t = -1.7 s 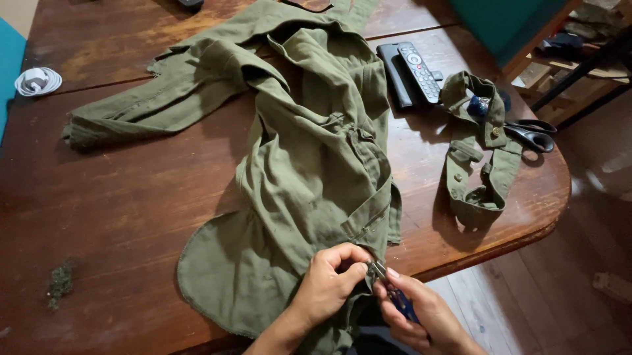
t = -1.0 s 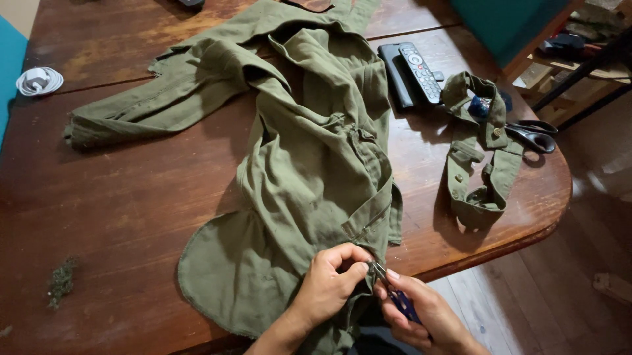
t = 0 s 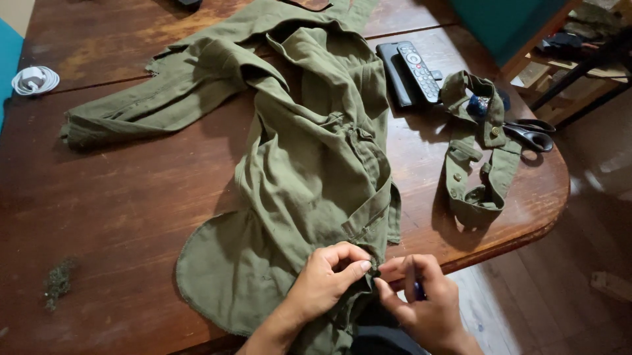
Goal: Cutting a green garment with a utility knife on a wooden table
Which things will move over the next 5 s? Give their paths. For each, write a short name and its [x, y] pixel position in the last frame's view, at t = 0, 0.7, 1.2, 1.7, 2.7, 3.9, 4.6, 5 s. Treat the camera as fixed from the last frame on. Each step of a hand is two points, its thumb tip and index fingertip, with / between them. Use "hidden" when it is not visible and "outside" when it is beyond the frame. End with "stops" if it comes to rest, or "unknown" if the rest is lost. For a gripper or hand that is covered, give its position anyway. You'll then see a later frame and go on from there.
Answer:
blue-handled thread snips: [417, 285] [415, 267] [424, 252] [404, 296] [399, 281] [400, 251] [405, 294] [403, 295]
right hand: [380, 282]/[400, 270] [383, 267]/[402, 259] [405, 253]/[407, 257] [397, 274]/[386, 296] [396, 259]/[391, 280] [391, 256]/[398, 269] [406, 273]/[391, 296] [398, 274]/[390, 295]

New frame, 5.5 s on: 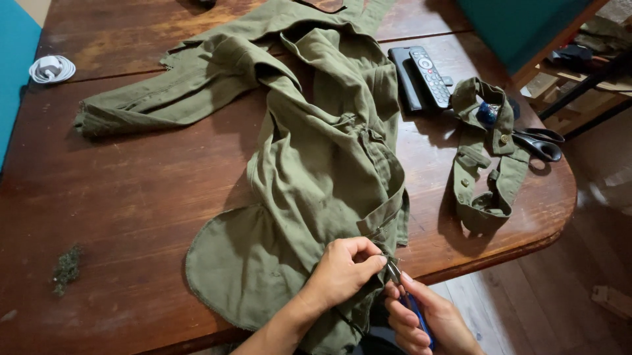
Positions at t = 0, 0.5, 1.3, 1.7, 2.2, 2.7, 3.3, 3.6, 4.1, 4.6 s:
olive green shirt: [322, 168] [322, 167] [322, 168] [322, 167] [324, 170] [321, 167] [324, 163] [322, 153] [320, 146] [321, 146]
blue-handled thread snips: [407, 297] [404, 293] [405, 290] [407, 289] [406, 285] [419, 292] [407, 247] [407, 229] [510, 193] [436, 212]
left hand: [383, 258]/[381, 265] [383, 260]/[382, 266] [382, 259]/[382, 262] [382, 262]/[385, 264] [380, 257]/[380, 257] [381, 257]/[377, 257] [372, 244]/[372, 244] stops
right hand: [404, 275]/[394, 295] [399, 273]/[391, 294] [401, 273]/[391, 293] [402, 268]/[395, 289] [401, 265]/[396, 287] [415, 267]/[409, 301] [385, 245]/[391, 243] [392, 222]/[393, 229] [526, 183]/[517, 198] [429, 199]/[419, 204]

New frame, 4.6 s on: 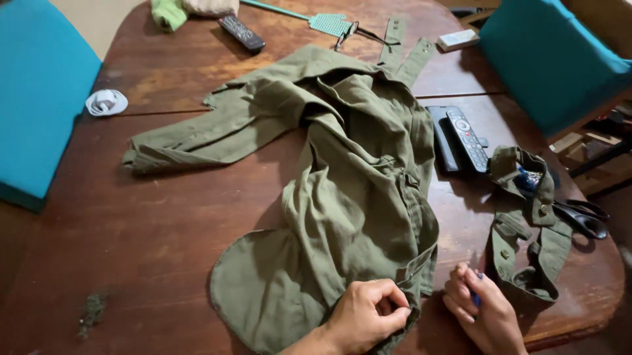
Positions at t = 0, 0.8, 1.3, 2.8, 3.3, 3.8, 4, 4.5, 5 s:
blue-handled thread snips: [476, 286] [488, 291] [433, 321] [464, 297] [451, 293] [447, 290] stops
right hand: [468, 270]/[457, 274] [511, 267]/[477, 250] [436, 301]/[415, 309] [473, 277]/[459, 268] [459, 273]/[450, 279] [454, 269]/[445, 278] stops

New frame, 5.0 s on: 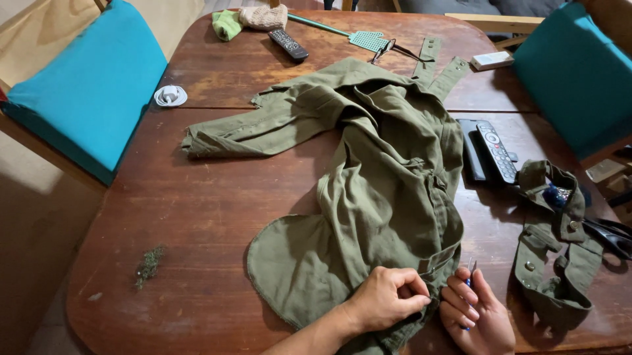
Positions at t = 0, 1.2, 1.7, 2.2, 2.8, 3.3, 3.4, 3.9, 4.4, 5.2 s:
blue-handled thread snips: [468, 285] [467, 286] [467, 286] [467, 286] [490, 332] [473, 353] outside [493, 309] [491, 313] [463, 315]
left hand: [427, 299]/[425, 298] [427, 299]/[425, 298] [427, 299]/[425, 298] [427, 300]/[425, 299] [422, 315]/[426, 301] [419, 300]/[426, 298] [423, 301]/[424, 302] [421, 303]/[424, 299] [423, 313]/[418, 308] [421, 305]/[422, 305]
right hand: [476, 270]/[468, 276] [476, 270]/[466, 277] [475, 270]/[467, 277] [476, 271]/[467, 278] [499, 309]/[466, 313] [483, 334]/[448, 334] [476, 334]/[441, 334] [463, 302]/[465, 294] [479, 308]/[475, 307] [436, 313]/[441, 314]

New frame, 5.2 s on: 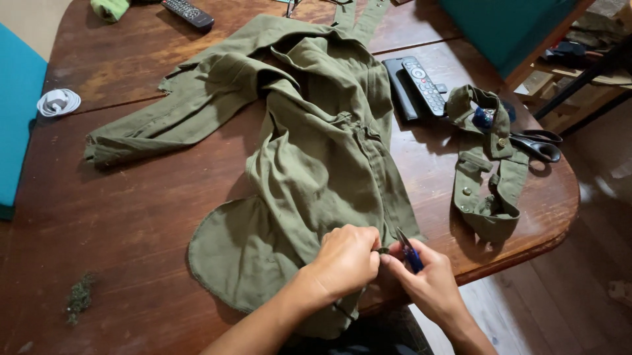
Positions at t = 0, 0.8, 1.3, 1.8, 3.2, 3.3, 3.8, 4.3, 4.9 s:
blue-handled thread snips: [410, 252] [413, 247] [418, 278] [403, 284] [403, 281] [405, 283] [401, 277] stops
right hand: [385, 258]/[391, 257] [393, 252]/[391, 253] [421, 255]/[395, 272] [402, 266]/[392, 279] [401, 266]/[395, 280] [402, 265]/[396, 282] [400, 260]/[393, 275] [399, 261]/[391, 276] [396, 257]/[389, 272]

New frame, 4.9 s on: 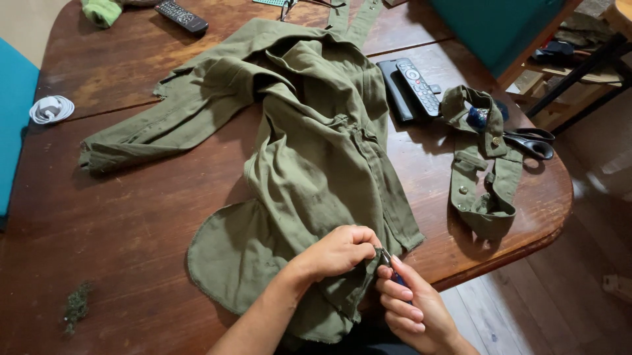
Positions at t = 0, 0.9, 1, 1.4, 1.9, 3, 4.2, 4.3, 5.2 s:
blue-handled thread snips: [397, 275] [423, 258] [415, 254] [415, 253] [403, 285] [393, 278] [409, 254] stops
left hand: [369, 253]/[377, 257] [369, 250]/[376, 254] [369, 249]/[375, 254] [368, 247]/[372, 253] [367, 246]/[372, 252] [366, 249]/[373, 255] [364, 237]/[360, 244] [370, 244]/[362, 243] [375, 273]/[373, 272]
right hand: [395, 258]/[388, 273] [392, 260]/[410, 250] [387, 255]/[403, 246] [390, 254]/[400, 250] [400, 265]/[388, 280] [393, 260]/[385, 276] [384, 262]/[392, 244] stops

